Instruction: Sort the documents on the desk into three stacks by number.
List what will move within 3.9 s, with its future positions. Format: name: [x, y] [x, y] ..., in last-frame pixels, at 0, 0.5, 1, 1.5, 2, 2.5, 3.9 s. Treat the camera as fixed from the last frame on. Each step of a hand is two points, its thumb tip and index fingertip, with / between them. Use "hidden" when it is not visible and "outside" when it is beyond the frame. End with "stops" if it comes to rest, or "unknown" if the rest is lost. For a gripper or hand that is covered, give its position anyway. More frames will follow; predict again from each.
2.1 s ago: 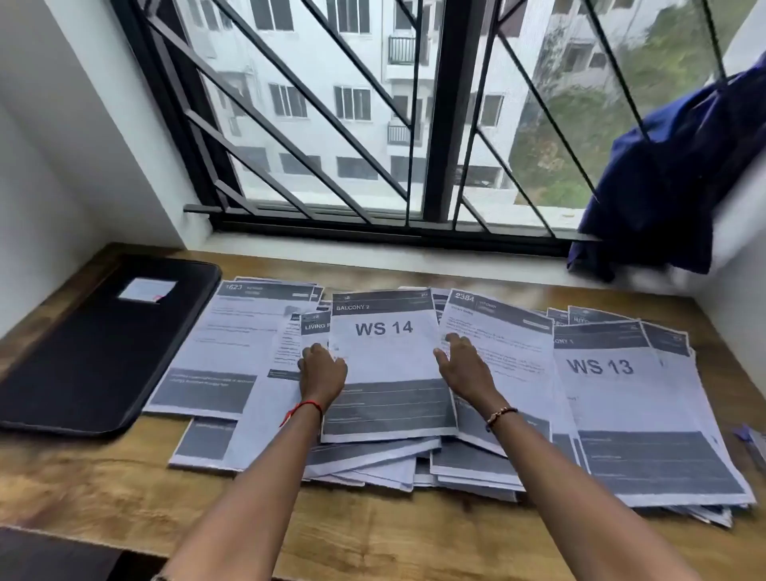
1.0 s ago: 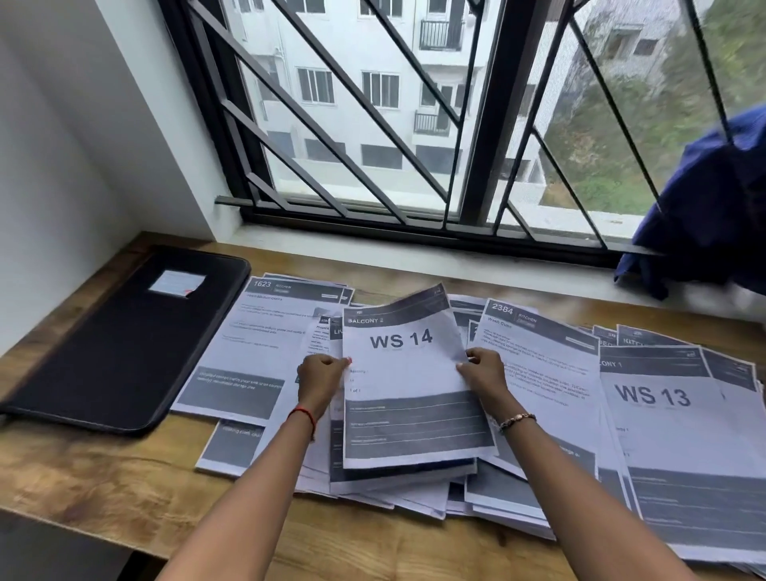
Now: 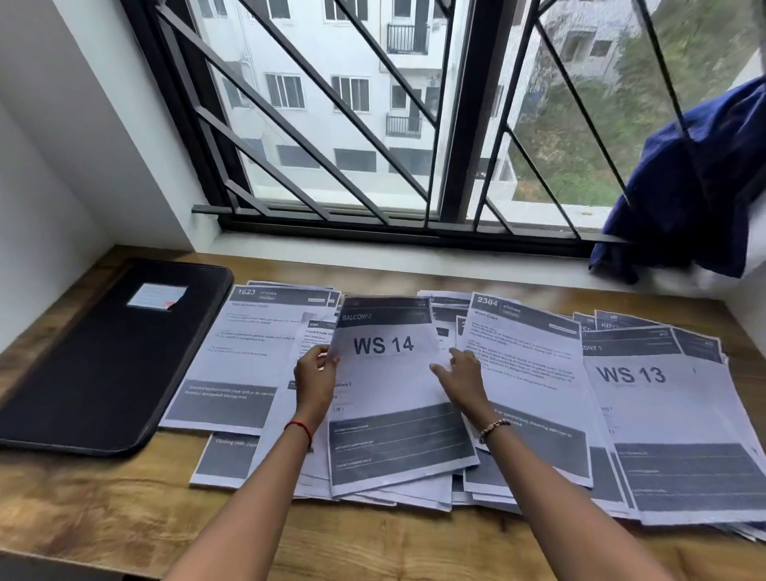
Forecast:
WS 14 cover sheet: [394, 389] [414, 386] [500, 395] [497, 389] [492, 363] [463, 361] [479, 392]
text sheet with two dark stripes: hidden hidden [391, 398] [380, 403] [356, 397] [348, 402] [295, 376]
text sheet with two dark stripes: [287, 399] [287, 399] [287, 399] [287, 399] [339, 498] [331, 500] hidden
left hand: [333, 355]/[335, 352] [356, 351]/[360, 344] [346, 375]/[346, 361] [345, 381]/[337, 374] [298, 364]/[308, 369] [299, 375]/[300, 380] [425, 346]/[424, 345]
right hand: [430, 364]/[447, 353] [462, 374]/[458, 382] [554, 401]/[548, 395] [548, 402]/[547, 393] [533, 389]/[538, 383] [505, 380]/[508, 371] [532, 400]/[531, 399]

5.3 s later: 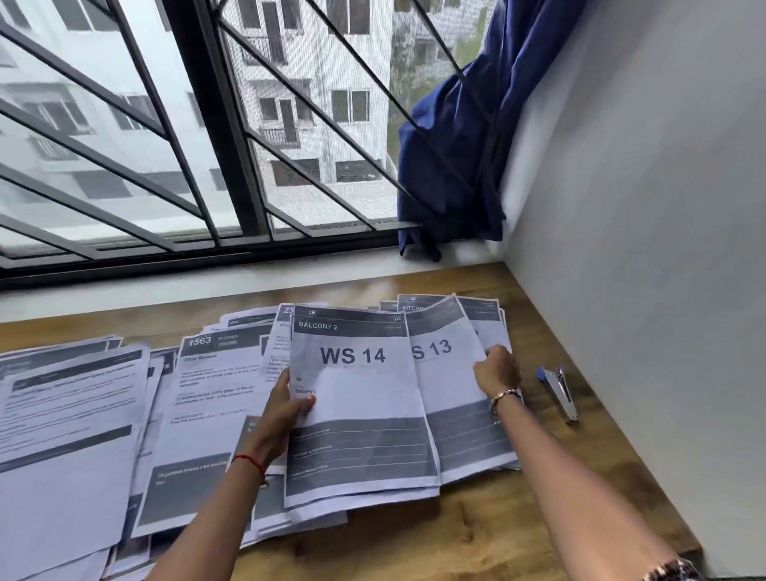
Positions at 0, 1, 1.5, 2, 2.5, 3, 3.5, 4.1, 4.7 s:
WS 14 cover sheet: [358, 399] [280, 399] hidden hidden hidden hidden hidden hidden hidden
WS 13 cover sheet: [452, 386] [352, 393] [322, 413] [312, 404] [327, 400] [318, 421] hidden hidden hidden
WS 12 cover sheet: [485, 323] [485, 323] [456, 366] [421, 376] [433, 378] [415, 309] [330, 412] [321, 416] [323, 416]
left hand: [318, 402]/[313, 367] [293, 375]/[296, 363] [273, 408]/[274, 381] [266, 399]/[265, 376] [280, 394]/[279, 366] [274, 412]/[274, 382] [277, 381]/[263, 380] [268, 415]/[268, 393] [268, 417]/[267, 394]
right hand: [478, 366]/[487, 360] [409, 368]/[405, 372] [435, 371]/[457, 364] [422, 376]/[449, 358] [478, 371]/[477, 363] [469, 313]/[463, 312] [379, 383]/[381, 386] [458, 380]/[490, 377] [474, 366]/[471, 363]

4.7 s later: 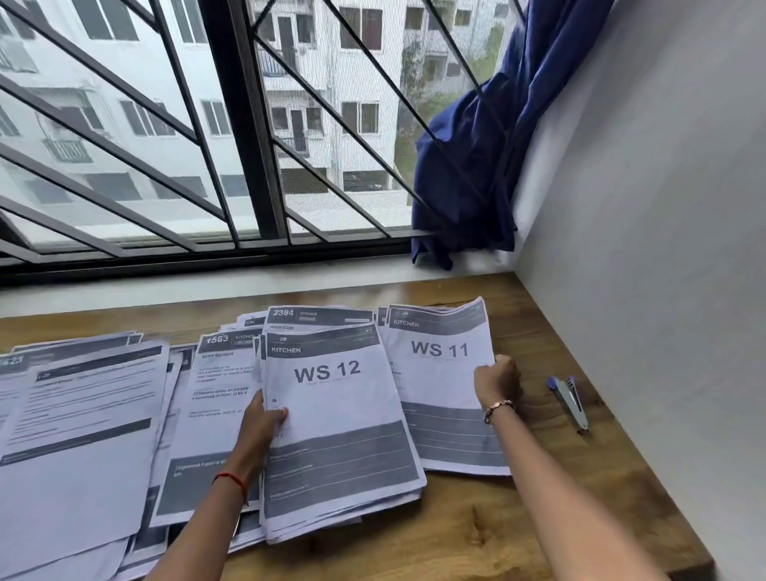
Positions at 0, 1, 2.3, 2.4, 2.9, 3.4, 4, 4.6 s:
WS 11 cover sheet with pages: [448, 385] [433, 384] [421, 379] [420, 377] [415, 372] [412, 286] [296, 395] [220, 330]
left hand: [283, 415]/[282, 393] [284, 416]/[282, 395] [285, 416]/[281, 395] [285, 415]/[282, 393] [285, 418]/[281, 394] [286, 417]/[285, 392] [264, 370]/[272, 366] [255, 340]/[246, 307]
right hand: [486, 372]/[483, 369] [466, 375]/[457, 364] [439, 369]/[429, 351] [456, 365]/[450, 348] [430, 373]/[418, 345] [456, 274]/[448, 247] [381, 381]/[370, 373] [343, 315]/[355, 300]

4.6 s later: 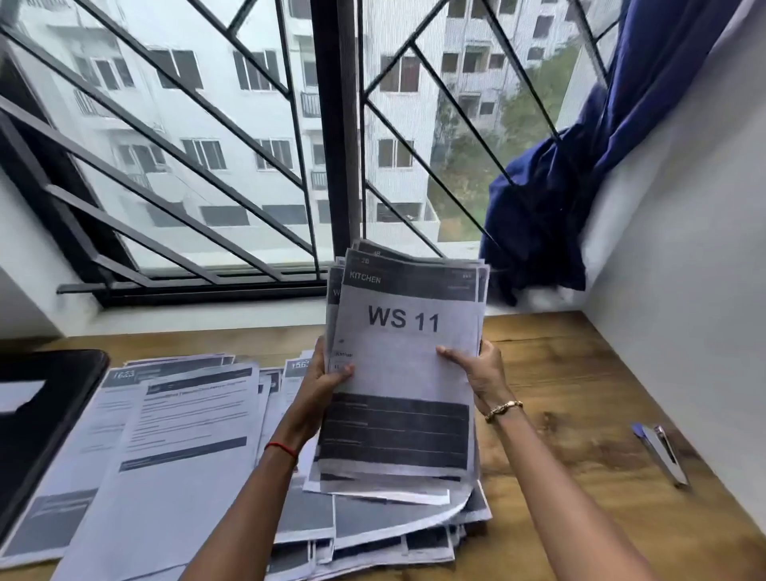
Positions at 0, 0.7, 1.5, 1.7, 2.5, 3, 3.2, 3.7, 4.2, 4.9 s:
WS 11 cover sheet with pages: [403, 363] [375, 365] [374, 381] [374, 416] [367, 418] [366, 419] [368, 419] [379, 421] [481, 409] [534, 404]
left hand: [358, 368]/[344, 336] [344, 359]/[334, 347] [339, 354]/[324, 334] [333, 390]/[308, 363] [325, 400]/[305, 363] [320, 392]/[302, 361] [318, 391]/[309, 365] [322, 390]/[322, 375] [419, 374]/[406, 354] [479, 396]/[467, 369]
right hand: [436, 349]/[446, 334] [401, 358]/[409, 345] [402, 364]/[403, 363] [405, 382]/[414, 376] [410, 382]/[418, 369] [414, 384]/[426, 367] [416, 384]/[426, 366] [422, 391]/[434, 371] [524, 391]/[531, 368] [561, 381]/[562, 369]

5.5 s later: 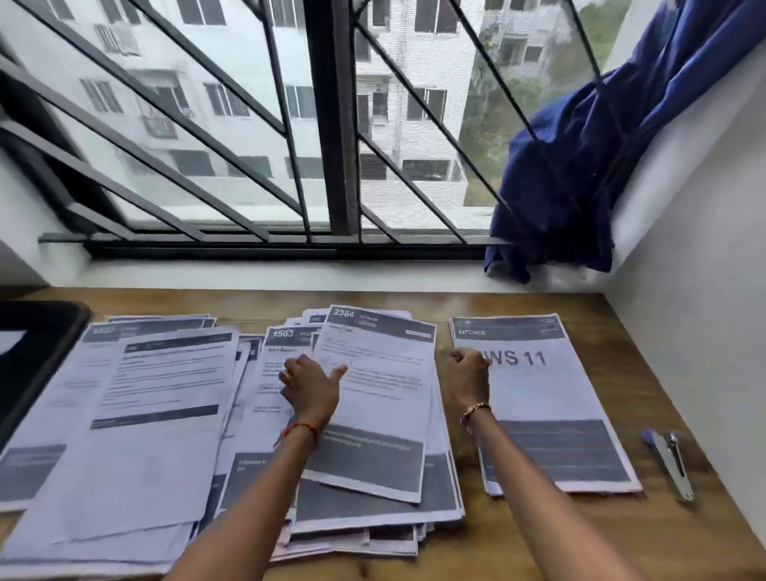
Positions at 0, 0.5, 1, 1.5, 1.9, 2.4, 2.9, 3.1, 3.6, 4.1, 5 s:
printed sheet numbered 2384: [373, 395] [373, 402] [424, 439] [387, 445] [393, 448] [398, 469] [394, 464] [384, 451] [375, 441] [340, 442] [248, 354]
printed sheet numbered 2639: [373, 506] [373, 506] [339, 426] [378, 336] [380, 343] [383, 352] [390, 347] [372, 332] [379, 341] [343, 335] [238, 234]
printed sheet numbered 2641: hidden hidden hidden [294, 376] [294, 376] [346, 350] [349, 345] [325, 326] [327, 340] [272, 338] hidden
printed sheet numbered 1563: [263, 413] [263, 413] [263, 413] [263, 413] [263, 413] [263, 413] [263, 413] [263, 413] [281, 415] [329, 320] hidden
left hand: [343, 365]/[303, 364] [309, 396]/[307, 396] [313, 406]/[301, 413] [326, 393]/[326, 386] [330, 405]/[351, 398] [335, 401]/[316, 380] [323, 395]/[325, 399] [319, 382]/[321, 382] [272, 405]/[259, 405] [293, 397]/[290, 376] [183, 336]/[173, 324]
right hand: [441, 349]/[438, 363] [429, 401]/[433, 384] [483, 417]/[480, 425] [446, 420]/[443, 429] [429, 402]/[443, 388] [446, 417]/[442, 398] [437, 402]/[437, 398] [427, 389]/[437, 374] [420, 400]/[422, 396] [388, 392]/[386, 383] [289, 318]/[298, 315]

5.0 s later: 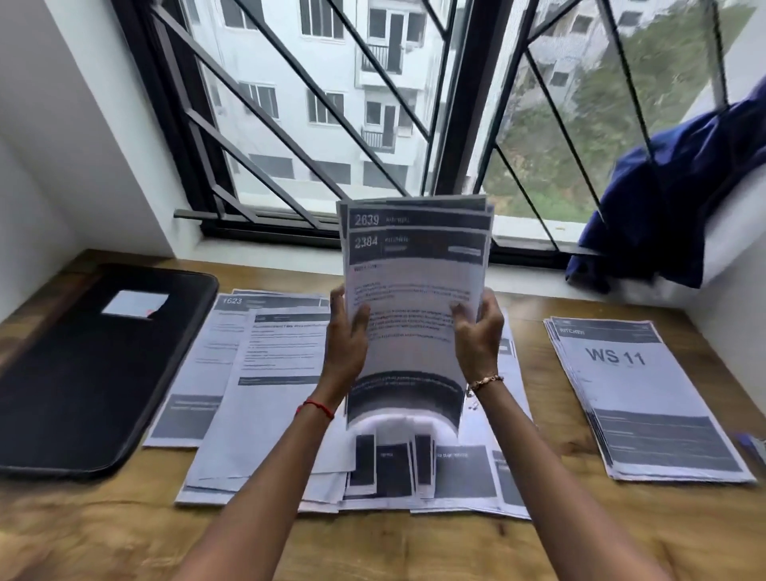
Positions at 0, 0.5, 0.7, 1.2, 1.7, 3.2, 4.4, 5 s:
printed sheet numbered 2384: [410, 326] [413, 311] [412, 318] [408, 401] [358, 357] [350, 374] [467, 411] [497, 422]
left hand: [369, 303]/[359, 292] [375, 319]/[364, 311] [369, 311]/[366, 301] [365, 389]/[372, 379] [325, 373]/[326, 364] [304, 381]/[300, 370] [427, 390]/[402, 372] [415, 389]/[397, 374]
right hand: [454, 297]/[461, 295] [455, 318]/[460, 319] [456, 317]/[465, 312] [450, 384]/[456, 396] [460, 380]/[470, 382] [485, 372]/[483, 366] [505, 404]/[504, 383] [544, 415]/[539, 402]

